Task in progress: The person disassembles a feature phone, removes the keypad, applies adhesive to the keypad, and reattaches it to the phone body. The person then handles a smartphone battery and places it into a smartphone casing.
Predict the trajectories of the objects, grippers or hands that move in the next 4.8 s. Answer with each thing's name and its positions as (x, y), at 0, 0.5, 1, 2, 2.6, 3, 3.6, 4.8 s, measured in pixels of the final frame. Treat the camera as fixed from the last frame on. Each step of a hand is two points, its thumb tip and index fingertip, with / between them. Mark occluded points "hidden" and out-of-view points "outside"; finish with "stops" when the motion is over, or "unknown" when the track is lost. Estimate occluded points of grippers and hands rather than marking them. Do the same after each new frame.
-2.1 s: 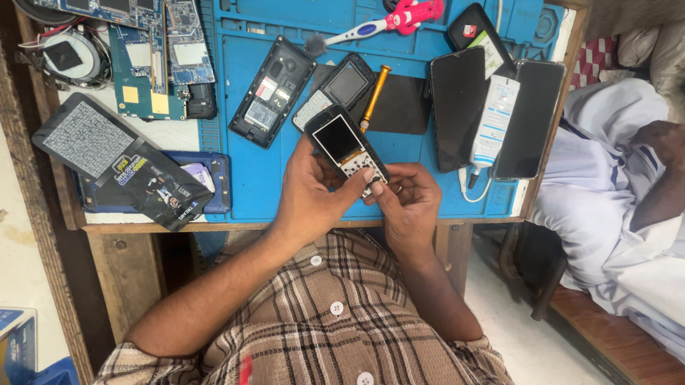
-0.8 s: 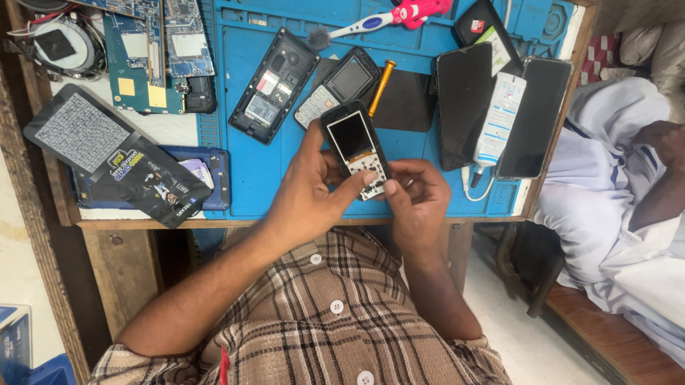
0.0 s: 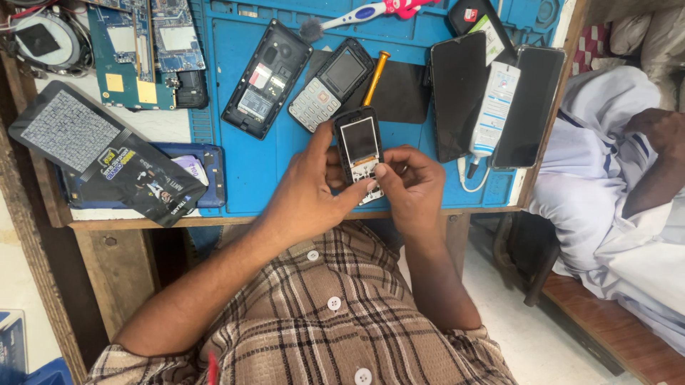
black feature phone with exposed keypad board: (361, 154) (360, 154) (362, 153) (315, 137) (305, 142) (322, 141) stops
small scalpel blade: hidden hidden hidden (402, 161) (398, 164) (396, 165) (377, 165) (375, 169)
left hand: (370, 181)/(351, 127) (366, 181)/(348, 129) (369, 181)/(341, 103) (335, 167)/(314, 122) (340, 163)/(334, 140) (357, 166)/(352, 142) (361, 162)/(355, 140) (360, 167)/(342, 132)
right hand: (378, 167)/(378, 161) (385, 170)/(380, 160) (384, 165)/(381, 157) (435, 140)/(438, 131) (406, 175)/(401, 155) (407, 164)/(411, 158) (386, 168)/(391, 166) (384, 173)/(388, 173)

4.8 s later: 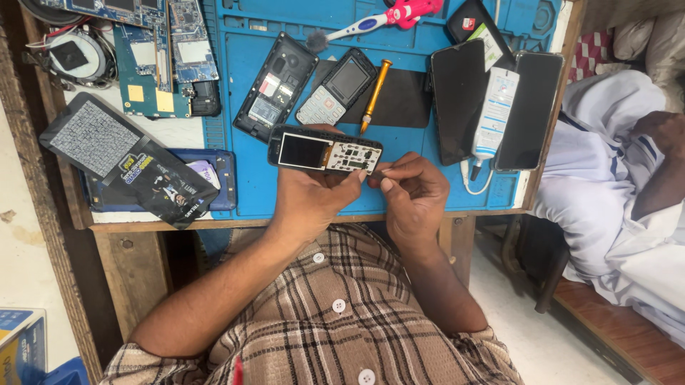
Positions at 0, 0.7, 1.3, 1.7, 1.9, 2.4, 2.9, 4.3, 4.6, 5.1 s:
left hand: (362, 173)/(344, 140) (361, 174)/(343, 141) (360, 176)/(342, 141) (359, 174)/(345, 143) (360, 174)/(349, 148) (360, 174)/(353, 153) (361, 175)/(353, 151) (360, 171)/(346, 148) (361, 173)/(348, 153) (359, 179)/(350, 141)
right hand: (385, 179)/(389, 179) (384, 180)/(388, 180) (381, 178)/(385, 177) (380, 177)/(384, 177) (380, 178)/(385, 178) (382, 179)/(386, 178) (380, 177)/(384, 177) (378, 172)/(382, 173) (380, 172)/(384, 172) (393, 167)/(397, 165)

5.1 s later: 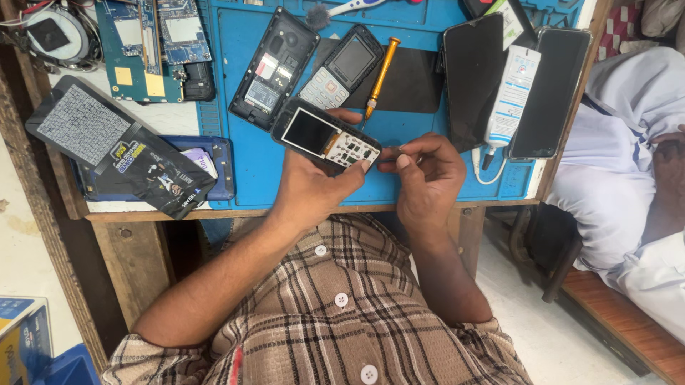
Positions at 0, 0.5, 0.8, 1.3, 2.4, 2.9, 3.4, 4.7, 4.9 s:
black feature phone with exposed keypad board: (325, 137) (326, 135) (324, 134) (322, 130) (377, 141) (378, 140) (374, 138) (366, 136) (368, 134)
small scalpel blade: (389, 156) (381, 162) (380, 162) (377, 166) hidden hidden hidden hidden hidden
left hand: (365, 165)/(356, 125) (362, 166)/(365, 136) (366, 166)/(364, 136) (365, 164)/(362, 148) (376, 187)/(358, 105) (373, 191)/(358, 113) (371, 186)/(357, 118) (354, 178)/(349, 117) (355, 180)/(349, 116)
right hand: (401, 153)/(405, 151) (392, 163)/(395, 162) (388, 164)/(393, 164) (384, 168)/(389, 168) (382, 168)/(385, 144) (377, 163)/(380, 143) (375, 160)/(378, 141) (375, 177)/(393, 127) (376, 175)/(392, 124)

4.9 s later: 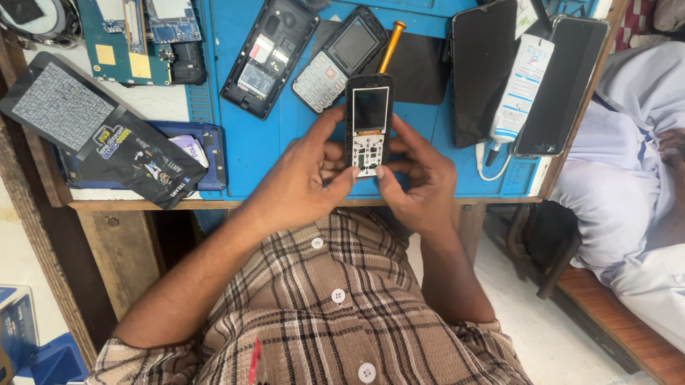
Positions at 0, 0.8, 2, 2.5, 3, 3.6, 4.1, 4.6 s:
black feature phone with exposed keypad board: (369, 125) (382, 135) (374, 127) (372, 127) (373, 127) (358, 133) (321, 118) (300, 123)
left hand: (355, 174)/(350, 106) (368, 175)/(366, 115) (360, 173)/(355, 108) (358, 170)/(355, 104) (358, 175)/(354, 105) (344, 175)/(322, 85) (342, 137)/(323, 77) (291, 112)/(338, 77)
right hand: (377, 168)/(395, 115) (379, 157)/(390, 135) (389, 161)/(393, 123) (381, 169)/(390, 124) (381, 170)/(393, 122) (367, 177)/(379, 127) (336, 195)/(352, 139) (511, 121)/(528, 95)

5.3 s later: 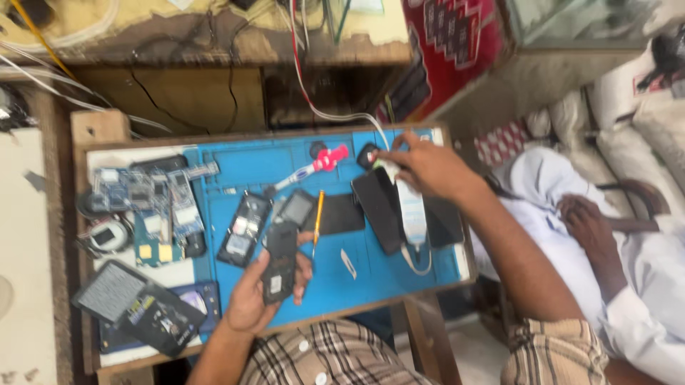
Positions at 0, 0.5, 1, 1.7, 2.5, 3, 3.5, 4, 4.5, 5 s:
black feature phone with exposed keypad board: (280, 262) (273, 249) (277, 252) (279, 256) (281, 265) (287, 250) (302, 246) (285, 245) (286, 245) (280, 244)
white and green phone battery: (386, 168) (388, 173) (385, 173) (383, 170) (388, 176) (439, 167) (324, 259) (328, 281) (313, 266) (315, 279)
left hand: (264, 243)/(311, 231) (245, 232)/(303, 224) (246, 236)/(307, 229) (253, 237)/(312, 232) (253, 257)/(316, 242) (265, 232)/(314, 220) (282, 228)/(327, 221) (263, 229)/(307, 216) (267, 227)/(311, 214) (257, 225)/(306, 211)
right hand: (400, 178)/(375, 157) (396, 188)/(378, 160) (395, 190)/(384, 163) (395, 192)/(387, 164) (395, 190)/(389, 160) (447, 168)/(438, 148) (331, 261)/(334, 240) (328, 279)/(328, 266) (329, 261)/(328, 250) (330, 271)/(324, 262)

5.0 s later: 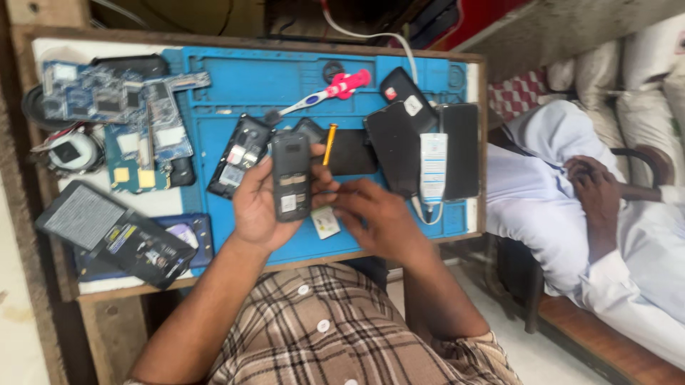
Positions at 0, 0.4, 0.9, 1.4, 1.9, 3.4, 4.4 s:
black feature phone with exposed keypad board: (291, 176) (298, 176) (297, 178) (304, 178) (318, 145) (319, 152) (255, 174)
small red SIM card: (391, 93) (391, 93) (399, 94) (430, 119) (359, 162) (359, 160) (331, 209)
left hand: (265, 151)/(323, 141) (275, 153)/(328, 144) (274, 154)/(328, 146) (282, 155)/(336, 145) (356, 167)/(347, 129) (355, 179)/(350, 141) (289, 184)/(276, 158)
right hand: (344, 212)/(338, 202) (413, 98)/(399, 87) (407, 100)/(401, 91) (436, 124)/(434, 121) (359, 160)/(356, 155) (362, 164)/(362, 158) (346, 221)/(344, 217)

